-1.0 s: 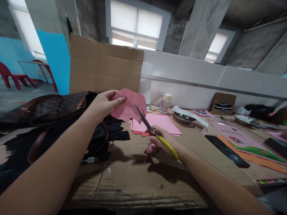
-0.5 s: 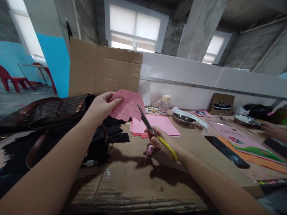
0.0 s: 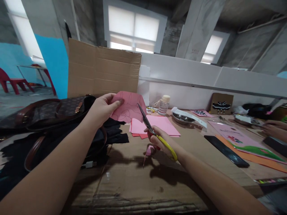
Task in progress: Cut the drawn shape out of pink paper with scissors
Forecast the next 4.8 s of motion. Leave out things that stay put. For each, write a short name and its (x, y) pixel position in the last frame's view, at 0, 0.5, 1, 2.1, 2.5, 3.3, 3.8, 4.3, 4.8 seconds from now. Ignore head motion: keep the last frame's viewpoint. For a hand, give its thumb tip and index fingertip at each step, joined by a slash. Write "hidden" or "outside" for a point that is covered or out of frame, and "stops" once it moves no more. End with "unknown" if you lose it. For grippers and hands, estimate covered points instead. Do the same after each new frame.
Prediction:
pink paper with drawn shape: (129, 106) (129, 108) (129, 108) (136, 108) (151, 123) (149, 137) (152, 140) stops
scissors with yellow and red handles: (151, 130) (150, 130) (150, 131) (145, 143) (152, 143) stops
left hand: (126, 100)/(124, 98) (126, 101)/(125, 99) (126, 102)/(125, 100) (132, 103)/(128, 104) (150, 121)/(147, 120) (150, 124)/(146, 126) (151, 128)/(146, 130) (151, 129)/(147, 132) (152, 129)/(146, 133)
right hand: (149, 136)/(145, 133) (148, 137)/(145, 133) (148, 137)/(145, 133) (148, 150)/(142, 140) (161, 120)/(157, 123) (157, 127)/(156, 125) (159, 126)/(158, 124) stops

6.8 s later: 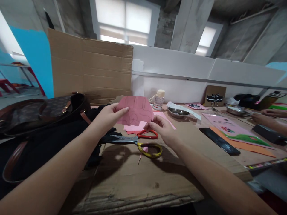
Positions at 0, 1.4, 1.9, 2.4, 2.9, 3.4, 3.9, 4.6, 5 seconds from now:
pink paper with drawn shape: (135, 110) (124, 95) (113, 89) (112, 90) (123, 108) (110, 88) (112, 91) (116, 94) (123, 99)
scissors with yellow and red handles: (137, 141) (136, 139) (139, 140) (145, 129) (140, 133) (143, 131) (143, 128) (148, 125) (150, 125)
left hand: (133, 109)/(132, 108) (123, 99)/(123, 100) (115, 93)/(113, 104) (113, 93)/(112, 105) (124, 107)/(122, 114) (116, 95)/(116, 103) (121, 100)/(125, 108) (125, 100)/(127, 105) (131, 105)/(132, 108)
right hand: (149, 121)/(150, 123) (144, 146)/(136, 138) (143, 146)/(137, 135) (144, 141)/(142, 130) (144, 146)/(138, 130) (138, 142)/(140, 129) (144, 133)/(139, 131) (148, 131)/(141, 127) (148, 130)/(142, 125)

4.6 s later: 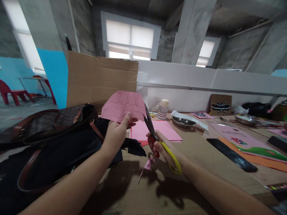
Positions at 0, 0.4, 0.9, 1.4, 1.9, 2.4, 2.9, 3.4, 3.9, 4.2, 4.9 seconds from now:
pink paper with drawn shape: (124, 106) (130, 111) (136, 110) (137, 125) (135, 123) (133, 123) stops
scissors with yellow and red handles: (154, 137) (156, 136) (158, 132) (157, 131) stops
left hand: (132, 112)/(134, 116) (138, 117)/(138, 119) (133, 113)/(135, 113) (136, 118)/(135, 121) (135, 118)/(132, 121) (132, 117)/(132, 117) (132, 117)/(132, 118) (132, 117)/(132, 118) (133, 118)/(132, 118) (132, 116)/(131, 118) (131, 115)/(130, 115)
right hand: (154, 142)/(146, 138) (154, 141)/(148, 136) (157, 136)/(151, 132) (157, 136)/(150, 133) (156, 136)/(150, 132) (156, 136)/(150, 133) (155, 137)/(150, 134) (155, 136)/(150, 133) stops

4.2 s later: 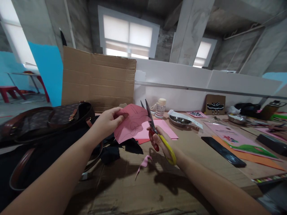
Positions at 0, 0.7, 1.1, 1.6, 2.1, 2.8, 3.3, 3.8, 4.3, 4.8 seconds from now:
left hand: (130, 115)/(129, 116) (129, 113)/(128, 113) (129, 113)/(127, 113) (127, 112)/(125, 112) stops

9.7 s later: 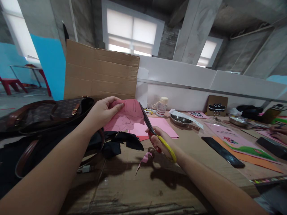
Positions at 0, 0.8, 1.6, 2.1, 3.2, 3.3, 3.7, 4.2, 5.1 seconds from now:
pink paper with drawn shape: (125, 115) (123, 114) (122, 114) (126, 111) (126, 109) stops
left hand: (125, 104)/(123, 105) (124, 103)/(123, 104) (123, 103)/(122, 102) (124, 100)/(122, 101) (141, 116)/(139, 116) (141, 115)/(139, 115) (140, 115)/(138, 113) (140, 114)/(138, 112) (140, 114)/(139, 115)

